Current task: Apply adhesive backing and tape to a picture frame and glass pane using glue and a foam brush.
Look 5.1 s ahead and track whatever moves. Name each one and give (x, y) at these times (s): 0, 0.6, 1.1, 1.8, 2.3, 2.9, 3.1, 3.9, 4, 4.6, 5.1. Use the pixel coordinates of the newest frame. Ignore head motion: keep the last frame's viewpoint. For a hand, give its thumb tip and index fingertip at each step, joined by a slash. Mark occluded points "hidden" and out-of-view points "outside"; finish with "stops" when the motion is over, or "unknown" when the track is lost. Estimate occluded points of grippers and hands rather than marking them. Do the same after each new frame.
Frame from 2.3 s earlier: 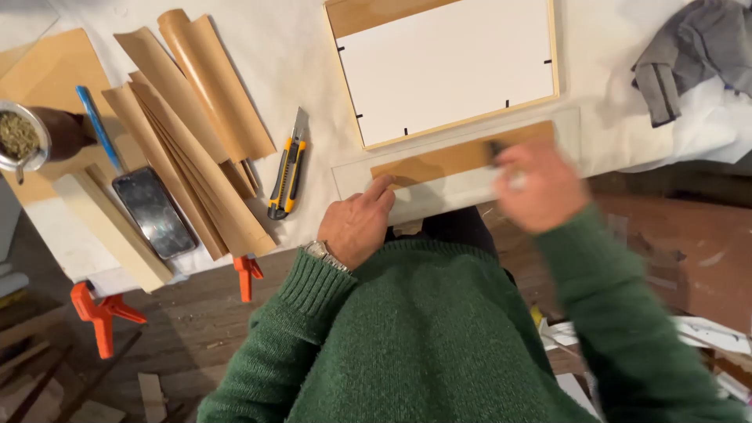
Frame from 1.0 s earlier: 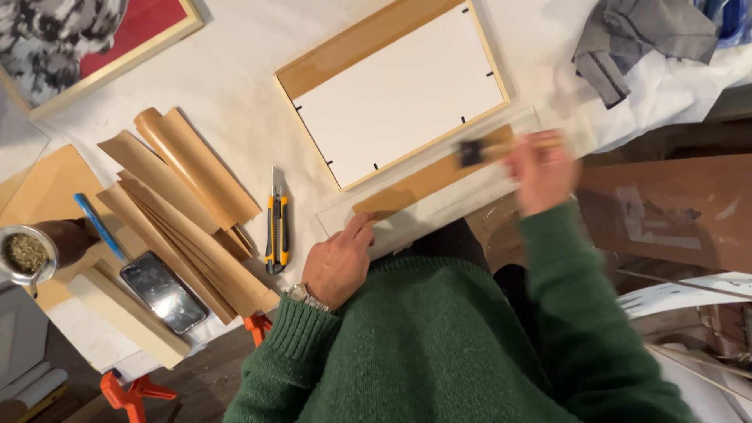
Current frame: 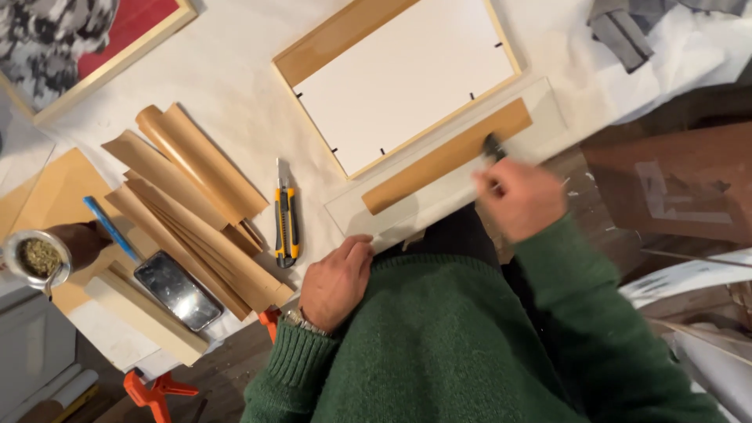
black foam brush with wooden handle: (497, 156) (387, 236) (389, 222) (435, 184) (607, 98) (525, 122) (562, 95) (399, 207) (516, 156) outside outside
left hand: (369, 261)/(367, 255) (381, 296)/(368, 294) (379, 305)/(370, 310) (379, 298)/(369, 304) (378, 296)/(365, 303) (375, 299)/(364, 302) (378, 299)/(369, 300) (393, 300)/(388, 298) (388, 297)/(385, 295) (424, 253)/(415, 254) (447, 268)/(438, 273)
right hand: (480, 173)/(491, 177) (380, 256)/(392, 249) (387, 244)/(392, 241) (443, 177)/(455, 182) (607, 95)/(618, 103) (539, 127)/(541, 124) (540, 120)/(538, 118) (404, 210)/(398, 206) (529, 150)/(516, 147) outside outside

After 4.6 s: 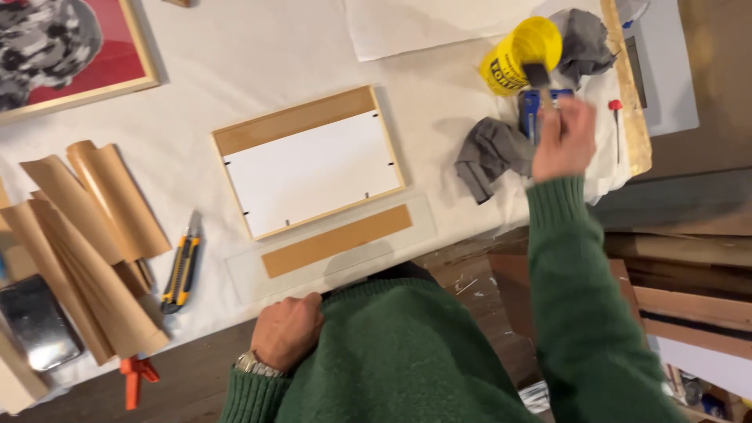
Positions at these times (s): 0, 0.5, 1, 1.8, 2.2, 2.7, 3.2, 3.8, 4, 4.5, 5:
black foam brush with wooden handle: (545, 96) (545, 51) stops
long brown paper tape strip: (337, 241) (337, 241) (337, 241) (335, 258) (300, 262) (318, 219) (322, 211) stops
left hand: (318, 311)/(310, 311) (335, 327)/(327, 331) (326, 328)/(316, 333) (308, 320)/(296, 329) (308, 295)/(284, 271) (257, 235)/(254, 238) (297, 269)/(283, 245) (329, 266)/(289, 235) stops
right hand: (555, 111)/(561, 104) (499, 143)/(494, 141) (430, 235)/(422, 235) (420, 229)/(414, 223) (373, 227)/(369, 222) (397, 179)/(402, 176) (401, 179)/(406, 176) (405, 177)/(410, 174) stops

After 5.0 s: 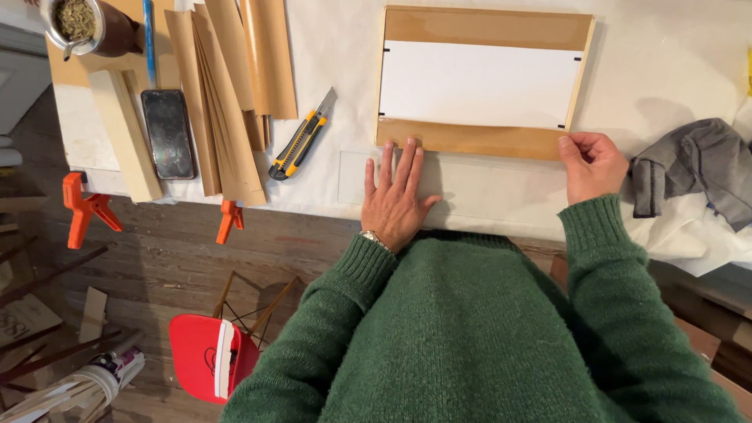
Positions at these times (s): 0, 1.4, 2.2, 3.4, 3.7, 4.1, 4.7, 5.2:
long brown paper tape strip: (470, 140) (470, 136) (486, 140) (461, 131) stops
wooden picture frame with white backing: (483, 82) (483, 82) (483, 82) (483, 82) (483, 82) (480, 67) stops
left hand: (440, 197)/(417, 147) (454, 183)/(416, 137) (549, 200)/(530, 146) (531, 218)/(510, 227) (390, 117)/(381, 123) (369, 73)/(366, 81) (364, 69)/(363, 77) (366, 77)/(361, 81)
right hand: (563, 140)/(569, 139) (568, 137)/(573, 137) (591, 141)/(591, 141) (644, 184)/(663, 184) (564, 175)/(575, 169) (550, 149)/(557, 147) (375, 134)/(381, 129) (492, 158)/(494, 159)

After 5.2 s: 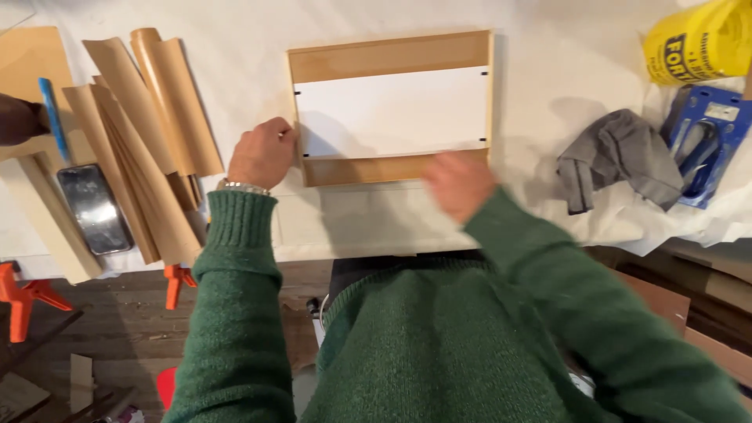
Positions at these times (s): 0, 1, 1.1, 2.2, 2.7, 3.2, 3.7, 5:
gray cloth rag with dark stripe: (618, 159) (613, 121) (612, 125) (443, 136) (418, 151) (433, 146) (444, 153) (607, 154)
left hand: (292, 132)/(290, 134) (292, 133)/(292, 142) (297, 132)/(295, 141) (305, 113)/(300, 124) (307, 120)/(301, 134) (302, 123)/(296, 136) (304, 122)/(299, 136) (289, 120)/(289, 134)
right hand: (433, 183)/(435, 183) (616, 147)/(636, 138) (616, 148)/(634, 138) (432, 150)/(436, 135) (413, 175)/(406, 150) (411, 167)/(418, 145) (412, 170)/(424, 145) (572, 185)/(640, 121)

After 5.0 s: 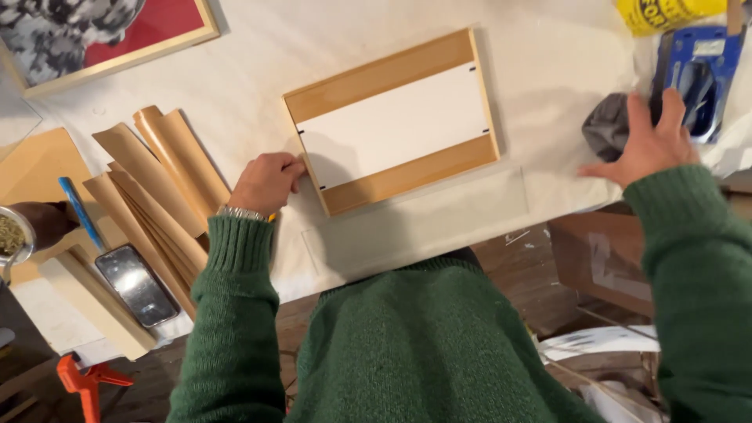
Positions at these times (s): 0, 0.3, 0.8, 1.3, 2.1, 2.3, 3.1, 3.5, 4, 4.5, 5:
black foam brush with wooden handle: (734, 9) (734, 9) (734, 9) (734, 9) (734, 9) (734, 9) (734, 9) (734, 9) (734, 9) outside outside
short brown paper tape strip: (202, 160) (202, 160) (202, 160) (202, 160) (202, 160) (202, 160) (208, 179) (409, 219) (412, 228) (402, 232) (401, 233)
wooden picture frame with white backing: (392, 122) (396, 131) (371, 90) (365, 74) (365, 108) stops
gray cloth rag with dark stripe: (610, 125) (625, 150) stops
left hand: (298, 165)/(300, 178) (310, 119)/(306, 138) (306, 94)/(291, 123) (282, 126)/(306, 153) (369, 263)/(373, 257) (340, 315)/(341, 297) (289, 332)/(284, 310) (298, 313)/(296, 293) (336, 301)/(329, 280) (351, 271)/(332, 261) (357, 261)/(332, 254)
right hand: (585, 164)/(640, 90) (511, 176)/(505, 197) (456, 80)/(453, 115) (443, 103)/(437, 131) outside outside/(348, 411) (257, 224)/(270, 219) (469, 202)/(469, 194) (483, 216)/(489, 210) (713, 49)/outside outside

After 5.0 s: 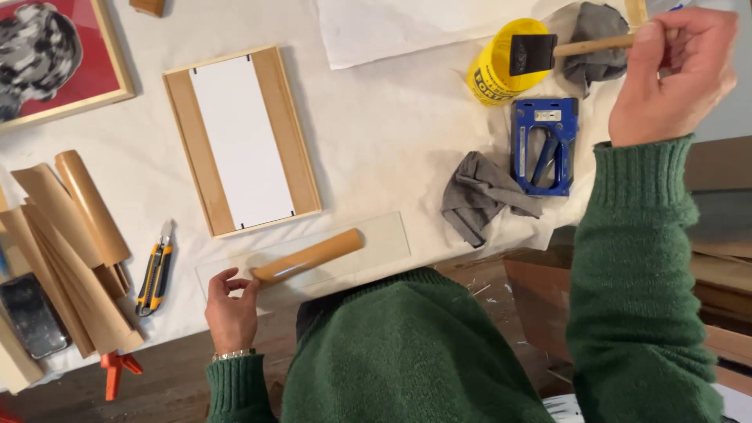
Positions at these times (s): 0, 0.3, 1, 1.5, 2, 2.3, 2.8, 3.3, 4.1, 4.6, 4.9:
black foam brush with wooden handle: (576, 48) (564, 52) (475, 146) (425, 199) (367, 229) (366, 235) (346, 273) (286, 269) (399, 234) (382, 237) (297, 269)
short brown paper tape strip: (308, 257) (314, 259) (343, 248) (335, 249) (324, 252) (322, 255) (331, 252) stops
left hand: (255, 280)/(234, 272) (260, 280)/(241, 272) (299, 275)/(294, 262) (276, 282)/(259, 266) (261, 278)/(250, 264) (258, 282)/(248, 269) (278, 302)/(275, 277) (272, 309)/(274, 277) (268, 304)/(272, 276) stops
right hand: (657, 43)/(661, 34) (585, 41)/(593, 43) (589, 76)/(585, 77) (468, 191)/(458, 195) (406, 217)/(399, 222) (405, 224)/(398, 229) (375, 253)/(382, 259) (295, 263)/(305, 260) (404, 227)/(411, 235) (399, 236)/(405, 233) (324, 265)/(330, 259)

